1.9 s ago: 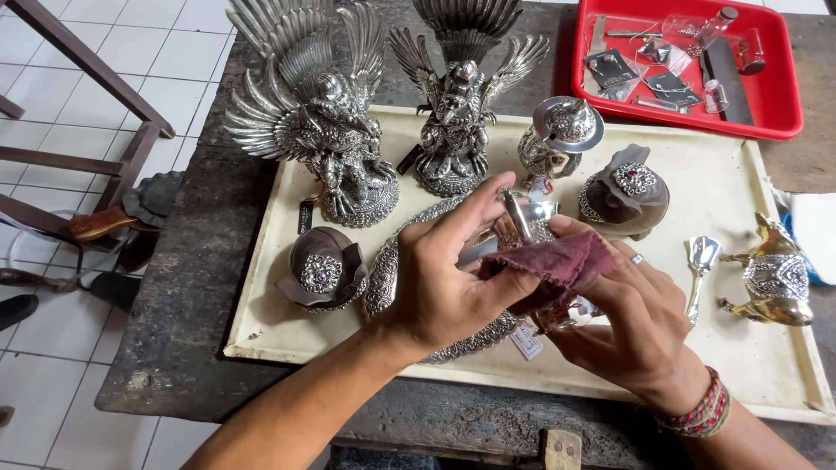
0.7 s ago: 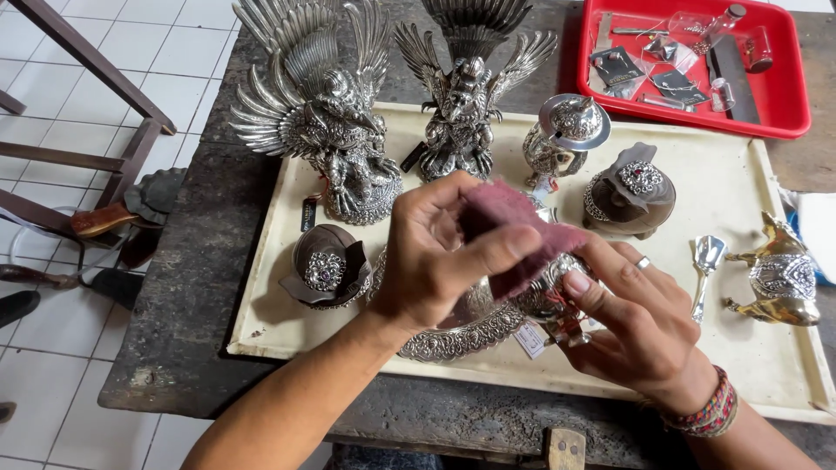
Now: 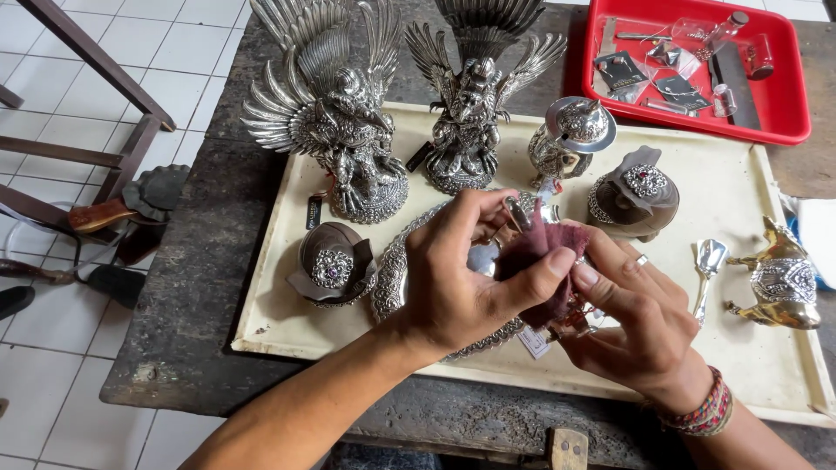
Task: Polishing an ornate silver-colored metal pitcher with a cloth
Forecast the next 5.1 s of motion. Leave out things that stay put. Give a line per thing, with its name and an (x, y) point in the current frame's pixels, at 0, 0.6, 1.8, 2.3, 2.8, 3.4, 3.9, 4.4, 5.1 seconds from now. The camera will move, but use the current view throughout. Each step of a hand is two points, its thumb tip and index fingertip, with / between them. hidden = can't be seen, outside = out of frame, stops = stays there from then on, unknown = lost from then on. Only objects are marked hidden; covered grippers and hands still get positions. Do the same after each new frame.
ornate silver pitcher: (549, 268) (553, 279) (549, 268) (556, 283) (591, 268) (628, 256) (595, 260) (623, 253) (626, 254)
maroon polishing cloth: (541, 261) (520, 255) (511, 236) (504, 252) (535, 241) (541, 280) (536, 280) (544, 304) (553, 295)
left hand: (559, 256)/(515, 201) (506, 213)/(492, 249) (538, 251)/(516, 218) (527, 269)/(528, 225) (541, 244)/(564, 222) (560, 278)/(558, 275) (564, 265)/(526, 307) (568, 288)/(573, 313) (567, 282)/(577, 307)
right hand: (552, 298)/(584, 270) (560, 318)/(570, 282) (552, 314)/(569, 277) (574, 352)/(557, 207) (550, 317)/(633, 201) (575, 261)/(675, 208) (572, 253)/(609, 219) (592, 249)/(636, 212) (591, 251)/(641, 208)

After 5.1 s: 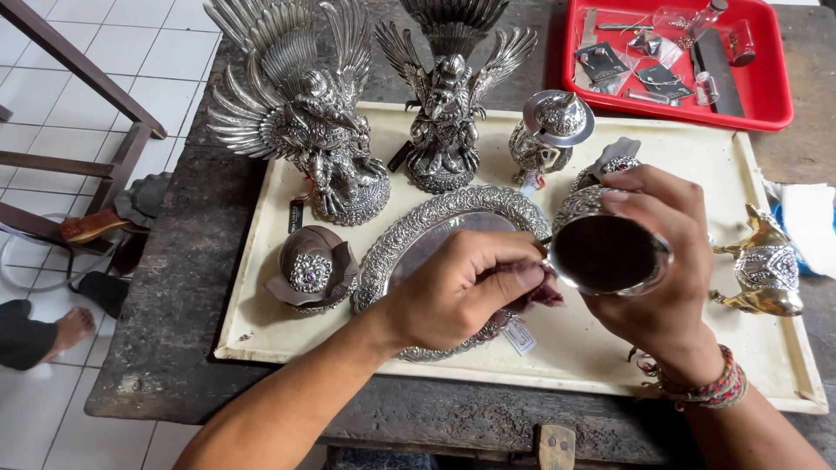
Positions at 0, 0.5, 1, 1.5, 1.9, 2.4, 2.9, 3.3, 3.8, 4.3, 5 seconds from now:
ornate silver pitcher: (606, 245) (632, 241) (625, 214) (613, 221) (615, 229) (588, 230) (604, 221) (611, 229) (598, 229) (588, 243) (562, 252)
maroon polishing cloth: (533, 290) (519, 306) (478, 239) (529, 230) (572, 304) (533, 253) (542, 251) (556, 258) (547, 249) (525, 240) (535, 277)
left hand: (545, 276)/(558, 301) (544, 292)/(545, 285) (480, 191)/(492, 206) (510, 228)/(535, 248) (542, 291)/(553, 307) (510, 234)/(527, 238) (521, 255)/(523, 227) (533, 280)/(549, 256) (538, 272)/(544, 260) (511, 241)/(519, 224) (538, 269)/(501, 273)
right hand: (572, 244)/(618, 199) (582, 252)/(649, 195) (571, 239)/(634, 171) (556, 251)/(608, 185) (570, 283)/(591, 203) (536, 273)/(558, 213) (550, 270)/(581, 189) (554, 283)/(586, 196) (541, 290)/(567, 231) (551, 302)/(545, 212) (530, 317)/(533, 231)

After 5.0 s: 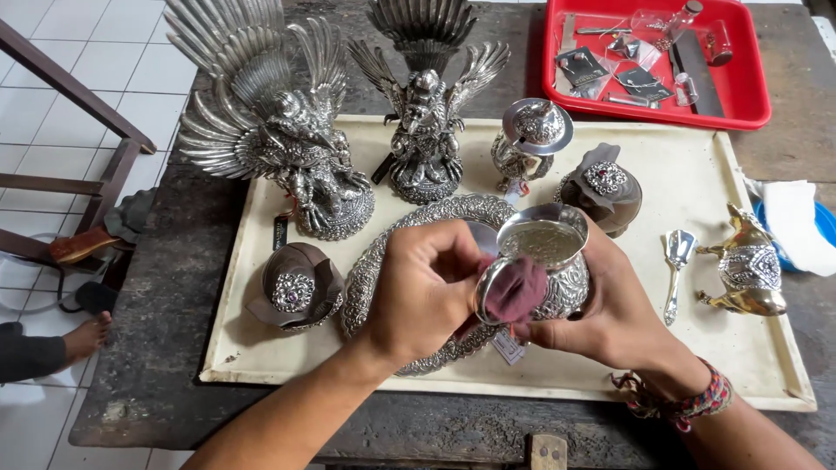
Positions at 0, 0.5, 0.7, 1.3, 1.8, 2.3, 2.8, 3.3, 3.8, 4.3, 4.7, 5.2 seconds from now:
ornate silver pitcher: (543, 261) (532, 268) (536, 275) (542, 265) (555, 254) (554, 253) (557, 255) (564, 255) (576, 245) (584, 257) (579, 262) (577, 260)
maroon polishing cloth: (515, 289) (508, 276) (513, 299) (525, 307) (467, 236) (493, 245) (508, 275) (520, 283) (517, 270) (527, 271) (547, 271) (523, 269)
left hand: (517, 281)/(481, 285) (485, 251)/(468, 272) (485, 283)/(472, 269) (525, 300)/(486, 302) (466, 227)/(472, 226) (486, 257)/(498, 247) (511, 250)/(510, 290) (505, 258)/(529, 290) (495, 257)/(517, 290) (507, 268)/(521, 285) (542, 295)/(535, 285) (504, 271)/(517, 270)
right hand: (513, 328)/(514, 240) (508, 332)/(497, 252) (520, 346)/(501, 254) (526, 325)/(515, 237) (524, 313)/(529, 222) (508, 303)/(527, 218) (522, 282)/(568, 214) (508, 299)/(576, 208) (509, 296)/(554, 201) (575, 276)/(566, 213) (586, 252)/(559, 217) (559, 279)/(567, 214)

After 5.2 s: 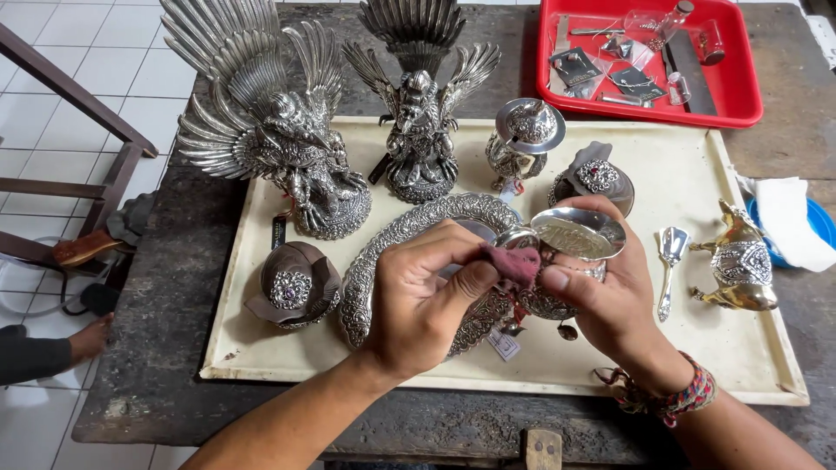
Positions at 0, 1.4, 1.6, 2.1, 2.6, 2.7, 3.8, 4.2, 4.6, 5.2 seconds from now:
ornate silver pitcher: (570, 257) (591, 253) (590, 253) (573, 256) (545, 272) (550, 274) (576, 275) (612, 261) (593, 248) (590, 247)
maroon polishing cloth: (513, 265) (524, 271) (523, 270) (502, 252) (489, 239) (489, 233) (496, 240) (521, 267) (490, 237) (522, 268)
left hand: (494, 267)/(508, 267) (518, 272)/(530, 281) (526, 273)/(535, 271) (491, 249)/(490, 228) (504, 251)/(495, 246) (495, 242)/(490, 249) (481, 251)/(478, 242) (526, 277)/(534, 272) (482, 249)/(493, 229) (497, 281)/(499, 215)
right hand: (551, 276)/(560, 212) (576, 265)/(588, 204) (575, 267)/(592, 206) (540, 277)/(580, 214) (509, 296)/(555, 233) (511, 293)/(564, 233) (532, 295)/(601, 232) (565, 277)/(637, 217) (581, 259)/(600, 199) (596, 253)/(588, 198)

